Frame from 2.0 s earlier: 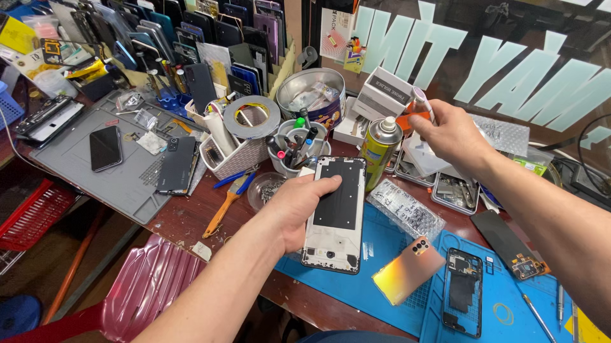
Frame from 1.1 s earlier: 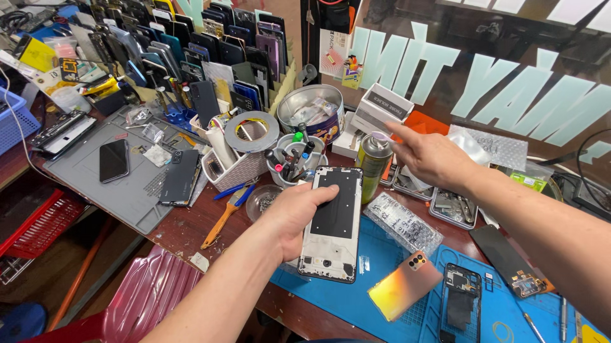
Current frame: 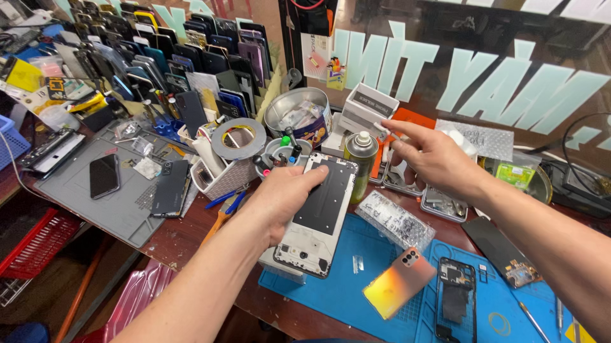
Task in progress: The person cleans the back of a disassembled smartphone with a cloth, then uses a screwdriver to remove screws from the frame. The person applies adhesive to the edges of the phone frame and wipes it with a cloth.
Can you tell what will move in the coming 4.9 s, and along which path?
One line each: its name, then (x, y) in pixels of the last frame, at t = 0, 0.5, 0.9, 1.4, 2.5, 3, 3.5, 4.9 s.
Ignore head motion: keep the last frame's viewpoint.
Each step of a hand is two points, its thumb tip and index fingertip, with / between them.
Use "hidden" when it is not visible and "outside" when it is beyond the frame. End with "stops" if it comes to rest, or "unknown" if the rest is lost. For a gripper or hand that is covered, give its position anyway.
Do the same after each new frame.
black and silver phone frame: (317, 215) (326, 226) (326, 225) (328, 229) (269, 227) (288, 222) (274, 197) (369, 239)
white and purple toothbrush: (390, 135) (368, 171) (399, 169) (355, 164) (357, 275) stops
left hand: (324, 170)/(330, 184) (344, 178)/(347, 193) (342, 174)/(345, 192) (342, 183)/(333, 201) (256, 212)/(261, 207) (275, 206)/(279, 207) (271, 203)/(277, 204) (367, 237)/(369, 238)
right hand: (395, 147)/(386, 127) (380, 181)/(355, 153) (401, 174)/(372, 154) (385, 176)/(361, 155) (319, 231)/(317, 242) (301, 222)/(295, 221) (284, 196)/(282, 198) (378, 238)/(367, 240)

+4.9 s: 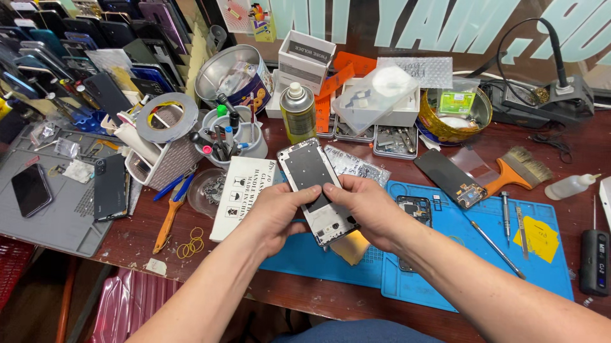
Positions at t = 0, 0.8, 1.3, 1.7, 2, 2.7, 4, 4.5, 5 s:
black and silver phone frame: (318, 191) (310, 188) (212, 166) (132, 159) (134, 161) (167, 125) outside outside outside
yellow spray can: (298, 114) (298, 114) (298, 114) (298, 114) (298, 114) (298, 114) outside outside outside
small crumpled white cloth: (78, 171) (78, 171) (78, 171) (78, 171) (93, 174) hidden hidden hidden hidden
left hand: (315, 189)/(319, 190) (305, 186)/(311, 185) (171, 154)/(197, 166) (65, 174)/(70, 176) (90, 183)/(79, 175) (177, 128)/(187, 121) outside outside outside
right hand: (326, 188)/(317, 193) (314, 181)/(311, 187) (207, 153)/(205, 158) (129, 148)/(128, 154) (133, 152)/(131, 157) (172, 115)/(170, 117) outside outside outside

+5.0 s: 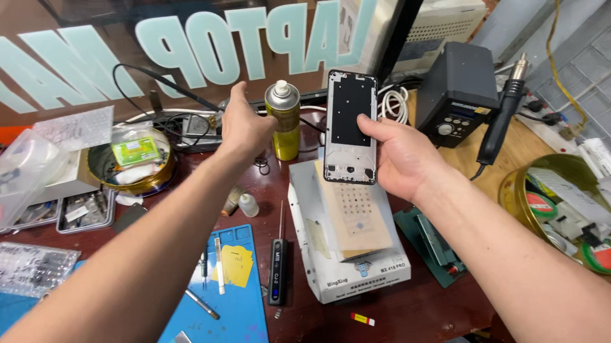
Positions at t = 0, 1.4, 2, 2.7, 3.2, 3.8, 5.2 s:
black and silver phone frame: (350, 128) (355, 207) (353, 214) (346, 227) (357, 207) (369, 226) (365, 222)
small crumpled white cloth: hidden (289, 78) (366, 171) (317, 212) (392, 153) (338, 209) (387, 189)
left hand: (276, 121)/(244, 90) (337, 205)/(338, 194) (326, 217)/(321, 199) (330, 217)/(322, 216) (328, 208)/(323, 200) (344, 221)/(325, 222) (340, 221)/(325, 216)
right hand: (362, 118)/(345, 121) (296, 80)/(295, 76) (371, 172)/(368, 168) (323, 207)/(325, 204) (398, 154)/(394, 149) (347, 205)/(346, 203) (379, 200)/(376, 194)

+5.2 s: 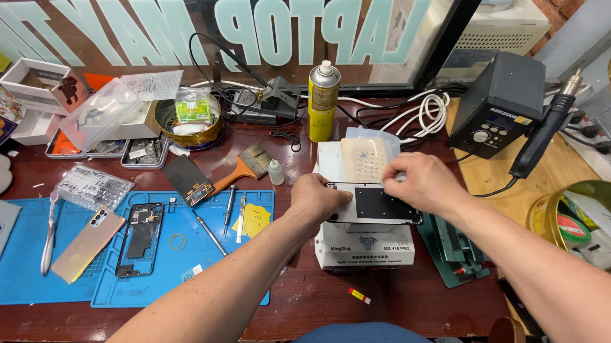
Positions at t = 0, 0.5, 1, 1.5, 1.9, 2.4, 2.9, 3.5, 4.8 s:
small crumpled white cloth: (399, 177) (386, 176) (371, 176) (372, 186) (390, 186) (409, 183) (418, 198) (425, 200) (453, 198)
left hand: (348, 198)/(336, 193) (349, 199)/(337, 194) (350, 199)/(337, 194) (349, 198)/(338, 194) (349, 199)/(333, 191) (350, 200)/(337, 194) (351, 199)/(341, 196) (351, 200)/(339, 196) (351, 190)/(349, 180)
right hand: (389, 185)/(388, 180) (371, 185)/(371, 181) (365, 184)/(365, 182) (380, 193)/(374, 188) (390, 189)/(383, 184) (421, 182)/(421, 181) (419, 195)/(421, 201) (420, 199)/(424, 204) (463, 192)/(450, 190)

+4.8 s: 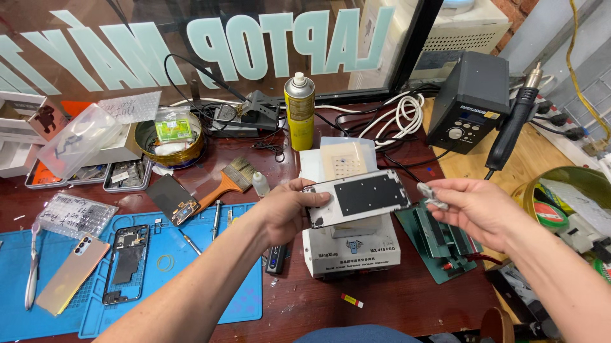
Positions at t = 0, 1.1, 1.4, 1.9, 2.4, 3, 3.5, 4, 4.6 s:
black and silver phone frame: (357, 198) (333, 187) (351, 197) (352, 201) (354, 203) (354, 205) stops
small crumpled white cloth: (431, 195) (295, 76) (292, 74) (336, 158) (349, 161) (354, 172) (346, 169) (337, 166) (348, 206)
left hand: (328, 196)/(327, 186) (316, 177)/(323, 179) (340, 188)/(342, 191) (342, 193)/(339, 197) (345, 195)/(341, 201) (343, 196)/(337, 202) (344, 194)/(341, 201) (329, 178)/(338, 194) (325, 180)/(338, 192)
right hand: (439, 188)/(427, 188) (300, 75)/(296, 72) (298, 75)/(295, 71) (340, 158)/(338, 151) (352, 163)/(357, 162) (360, 173)/(364, 173) (355, 166)/(355, 168) (342, 173)/(341, 168) (360, 216)/(350, 208)

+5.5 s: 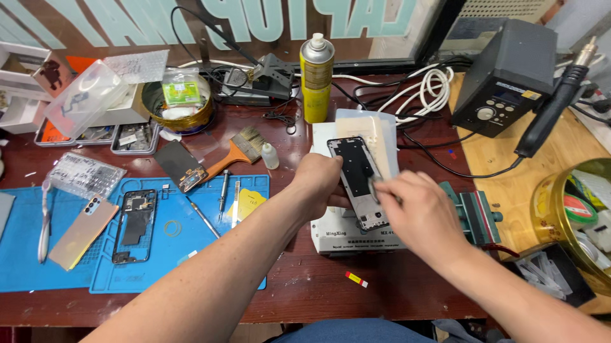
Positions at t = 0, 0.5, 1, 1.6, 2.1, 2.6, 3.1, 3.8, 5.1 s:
black and silver phone frame: (360, 183) (365, 182) (359, 182) (356, 161) (358, 179) stops
small crumpled white cloth: (375, 185) (359, 201) (369, 204) (434, 151) (366, 154) (357, 153) (384, 163) (404, 169) (401, 190)
left hand: (340, 156)/(349, 171) (342, 157)/(347, 171) (340, 159)/(349, 171) (347, 164)/(344, 169) (346, 168)/(307, 153) (344, 173)/(315, 164) stops
right hand: (382, 196)/(380, 188) (370, 215)/(367, 208) (382, 211)/(378, 205) (441, 146)/(435, 144) (370, 151)/(369, 145) (352, 154)/(354, 151) (388, 165)/(390, 162) (406, 169)/(412, 168) (403, 181)/(417, 192)

